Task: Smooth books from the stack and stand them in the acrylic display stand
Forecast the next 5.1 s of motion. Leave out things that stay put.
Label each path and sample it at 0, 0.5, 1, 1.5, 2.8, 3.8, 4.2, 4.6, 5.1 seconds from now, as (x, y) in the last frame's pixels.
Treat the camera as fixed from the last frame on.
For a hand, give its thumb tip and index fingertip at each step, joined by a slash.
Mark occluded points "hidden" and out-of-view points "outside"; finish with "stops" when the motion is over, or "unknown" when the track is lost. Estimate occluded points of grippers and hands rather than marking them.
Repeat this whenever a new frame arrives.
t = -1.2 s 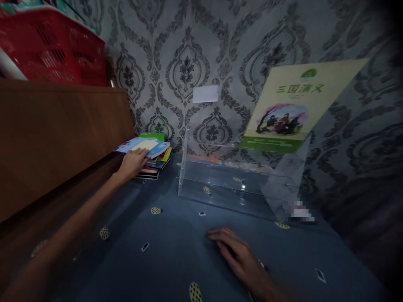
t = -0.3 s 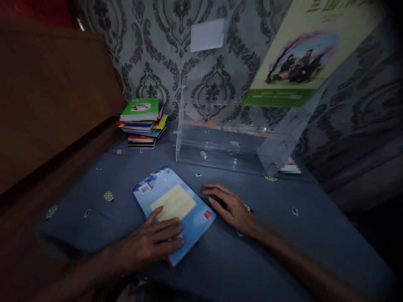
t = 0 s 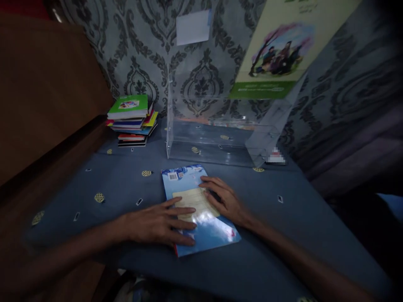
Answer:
left hand: (175, 241)/(193, 248) (173, 202)/(182, 189) (177, 184)/(179, 172) (177, 184)/(179, 172) (195, 181)/(202, 171) (205, 203)/(216, 202) (205, 235)/(228, 242) (211, 241)/(222, 240) (178, 249)/(190, 241)
right hand: (205, 193)/(198, 188) (205, 196)/(195, 188) (178, 182)/(174, 167) (202, 178)/(198, 165) (207, 180)/(202, 168) (218, 189)/(212, 168) (214, 193)/(212, 170) (212, 210)/(203, 195) (216, 233)/(207, 210)

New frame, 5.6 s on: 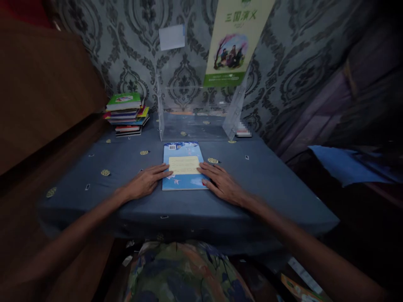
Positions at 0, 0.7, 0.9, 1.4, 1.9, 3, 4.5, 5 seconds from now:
blue fairy-tale paperback book: (184, 165) (194, 201) (199, 184) (195, 143) (190, 168) stops
left hand: (158, 180)/(172, 174) (161, 224)/(177, 209) (163, 196)/(177, 182) (176, 133)/(175, 140) (174, 155)/(168, 158) (172, 150)/(175, 148) (205, 193)/(217, 192) (205, 193)/(211, 194)
right hand: (203, 181)/(195, 170) (227, 223)/(212, 211) (229, 198)/(219, 184) (212, 144)/(214, 153) (204, 162)/(214, 168) (202, 151)/(197, 144) (202, 154)/(198, 147) (212, 183)/(201, 171)

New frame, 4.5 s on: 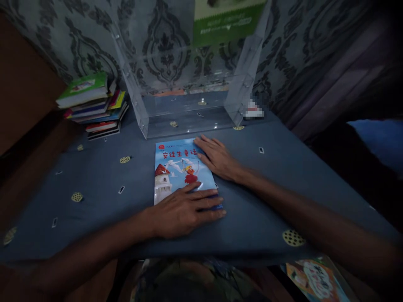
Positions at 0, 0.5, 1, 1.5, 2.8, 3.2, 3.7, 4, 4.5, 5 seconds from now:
blue fairy-tale paperback book: (183, 172) (183, 172) (183, 172) (183, 172) (183, 172) (183, 172) (183, 172) (183, 166) (182, 163) (182, 163)
left hand: (206, 219)/(223, 214) (206, 222)/(215, 218) (153, 226)/(166, 216) (150, 226)/(153, 229) (161, 159)/(165, 148) (162, 158)/(165, 149) (161, 156)/(165, 146) (161, 149)/(165, 141) stops
right hand: (198, 155)/(192, 143) (215, 198)/(198, 182) (215, 201)/(198, 185) (130, 220)/(134, 190) (170, 177)/(168, 160) (195, 154)/(192, 142) (194, 151)/(190, 140) (193, 144)/(188, 136) (194, 140)/(189, 139) (194, 140)/(189, 137)

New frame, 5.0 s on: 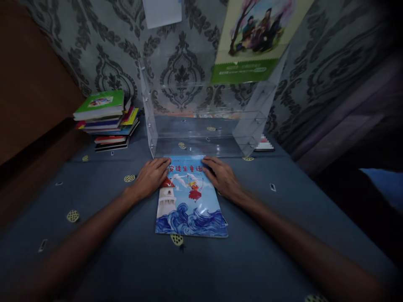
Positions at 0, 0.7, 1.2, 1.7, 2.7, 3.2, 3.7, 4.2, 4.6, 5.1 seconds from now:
left hand: (167, 169)/(172, 161) (168, 171)/(171, 164) (167, 171)/(171, 163) (188, 166)/(193, 162) (203, 185)/(212, 184) (211, 233)/(229, 234) (211, 241)/(224, 235) (170, 245)/(185, 239) (160, 236)/(174, 232) (163, 180)/(171, 181)
right hand: (203, 168)/(197, 162) (201, 169)/(194, 164) (205, 172)/(200, 163) (209, 175)/(202, 167) (215, 175)/(207, 160) (212, 177)/(205, 162) (210, 180)/(203, 166) stops

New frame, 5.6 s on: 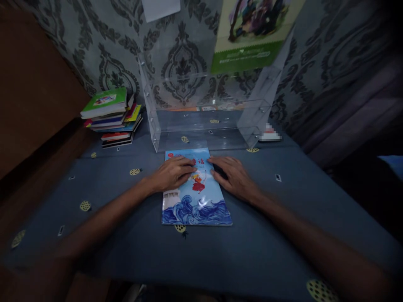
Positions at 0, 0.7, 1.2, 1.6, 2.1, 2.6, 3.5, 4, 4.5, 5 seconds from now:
blue fairy-tale paperback book: (192, 183) (192, 183) (192, 183) (192, 183) (192, 183) (192, 183) (176, 189) stops
left hand: (190, 174)/(197, 171) (200, 168)/(205, 158) (208, 161)/(211, 153) (209, 187)/(213, 173) (215, 223)/(222, 202) (210, 226)/(222, 216) (207, 194)/(201, 188) (206, 190)/(200, 189) (206, 189)/(201, 189) (204, 187)/(201, 188)
right hand: (212, 171)/(204, 161) (219, 209)/(210, 188) (220, 220)/(213, 195) (227, 205)/(216, 190) (231, 195)/(216, 183) (214, 161)/(205, 153) (230, 174)/(216, 167) (234, 171)/(220, 164) (236, 172)/(222, 164) (238, 173)/(225, 162)

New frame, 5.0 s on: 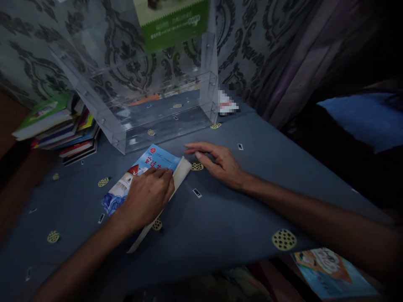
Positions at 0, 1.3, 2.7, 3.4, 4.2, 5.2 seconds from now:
blue fairy-tale paperback book: (146, 188) (131, 204) (126, 217) (128, 210) (146, 194) (139, 197)
left hand: (170, 178)/(170, 179) (151, 248)/(157, 211) (146, 247)/(154, 227) (126, 229)/(128, 215) (124, 178)/(126, 167) (114, 179)/(116, 166)
right hand: (196, 155)/(182, 147) (173, 170)/(165, 161) (166, 262)/(154, 251) (174, 243)/(164, 242) (155, 170)/(150, 160) (166, 215)/(155, 175)

